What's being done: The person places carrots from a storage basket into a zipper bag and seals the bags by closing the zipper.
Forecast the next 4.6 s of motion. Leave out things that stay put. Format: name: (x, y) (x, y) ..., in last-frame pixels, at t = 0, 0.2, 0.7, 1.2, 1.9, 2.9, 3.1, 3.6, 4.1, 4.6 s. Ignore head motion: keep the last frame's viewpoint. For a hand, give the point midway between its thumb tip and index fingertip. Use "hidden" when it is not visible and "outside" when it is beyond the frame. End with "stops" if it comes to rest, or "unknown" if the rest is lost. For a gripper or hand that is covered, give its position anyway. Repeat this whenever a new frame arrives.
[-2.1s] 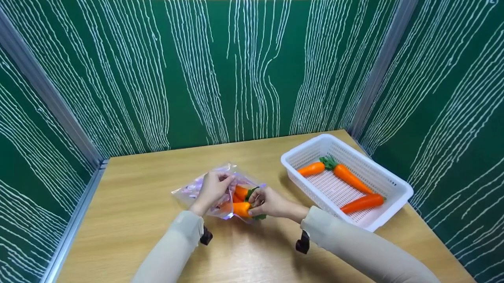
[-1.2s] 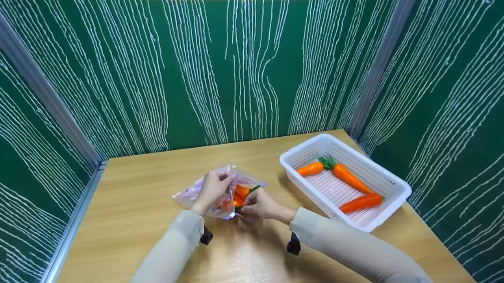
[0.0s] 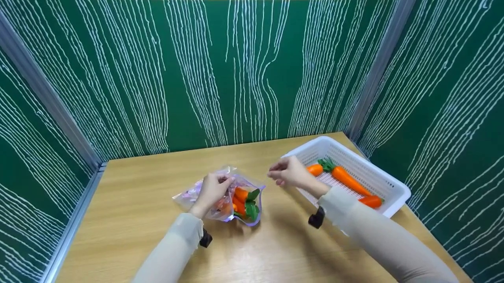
orange carrot with broad leaves: (312, 171) (312, 171) (312, 171) (312, 171) (312, 171) (308, 172) (307, 173) (309, 177) (310, 181) (313, 175)
right hand: (279, 172) (290, 164) (309, 155) (319, 153) (320, 169) (322, 173) (322, 174) (326, 177) (327, 182) (330, 177)

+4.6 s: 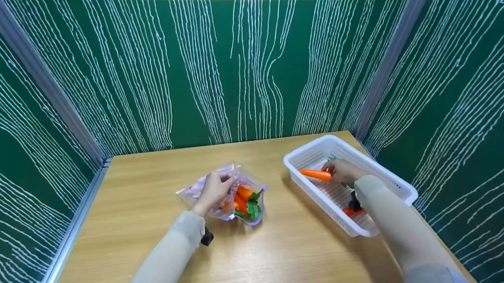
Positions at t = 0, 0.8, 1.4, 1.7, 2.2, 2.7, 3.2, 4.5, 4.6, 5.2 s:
orange carrot with broad leaves: (318, 175) (319, 164) (317, 161) (315, 162) (312, 164) (307, 166) (299, 168) (275, 185) (272, 187) (264, 195)
right hand: (335, 177) (336, 168) (332, 165) (331, 166) (326, 170) (322, 171) (315, 174) (291, 191) (290, 193) (282, 199)

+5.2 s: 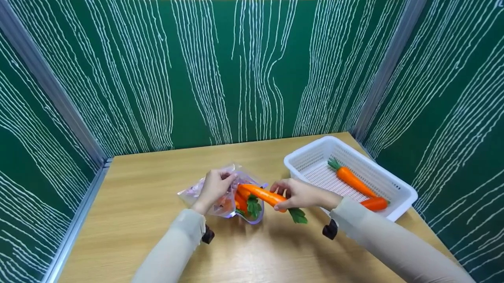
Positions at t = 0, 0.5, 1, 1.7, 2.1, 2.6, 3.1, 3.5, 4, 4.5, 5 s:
orange carrot with broad leaves: (265, 195) (257, 197) (249, 200) (243, 205) (241, 203) (238, 202) (232, 201) (229, 202) stops
right hand: (282, 200) (275, 199) (269, 200) (262, 206) (262, 206) (256, 202) (251, 199) (245, 200) (248, 196) (262, 187) (279, 177)

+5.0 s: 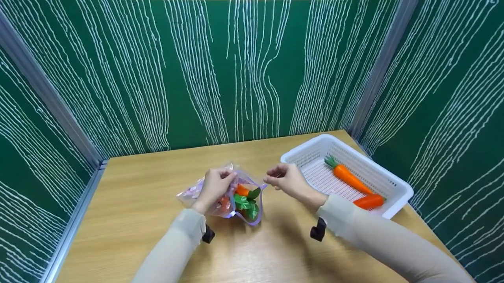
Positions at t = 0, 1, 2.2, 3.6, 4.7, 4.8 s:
orange carrot with spiky green top: (350, 179) (350, 179) (350, 179) (352, 180) (339, 185) (338, 185)
right hand: (275, 176) (298, 162) (330, 147) (351, 164) (346, 177) (346, 178)

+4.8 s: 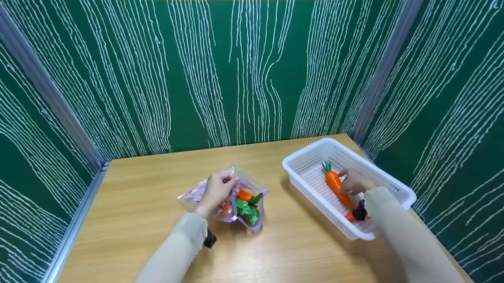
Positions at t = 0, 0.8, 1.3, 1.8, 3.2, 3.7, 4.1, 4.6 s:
orange carrot with spiky green top: (339, 189) (336, 189) (334, 187) (332, 182) (331, 170) (328, 165) (322, 165) (311, 166)
right hand: (348, 183) (347, 191) (346, 189) (345, 184) (340, 170) (338, 165) (331, 164) (321, 166)

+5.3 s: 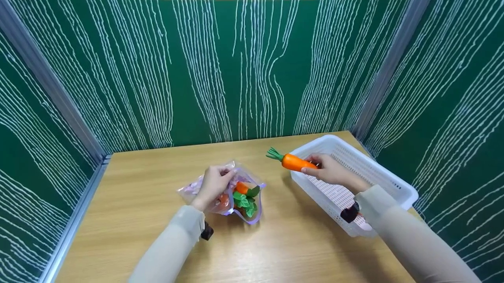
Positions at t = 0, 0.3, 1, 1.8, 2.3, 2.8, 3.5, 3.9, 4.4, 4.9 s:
orange carrot with spiky green top: (302, 166) (296, 168) (288, 178) (279, 193) (276, 196) (272, 197) (260, 194) (255, 195) (250, 198) (248, 200)
right hand: (312, 167) (307, 169) (299, 180) (290, 194) (287, 197) (282, 197) (277, 198) (270, 197) (263, 198) (260, 201)

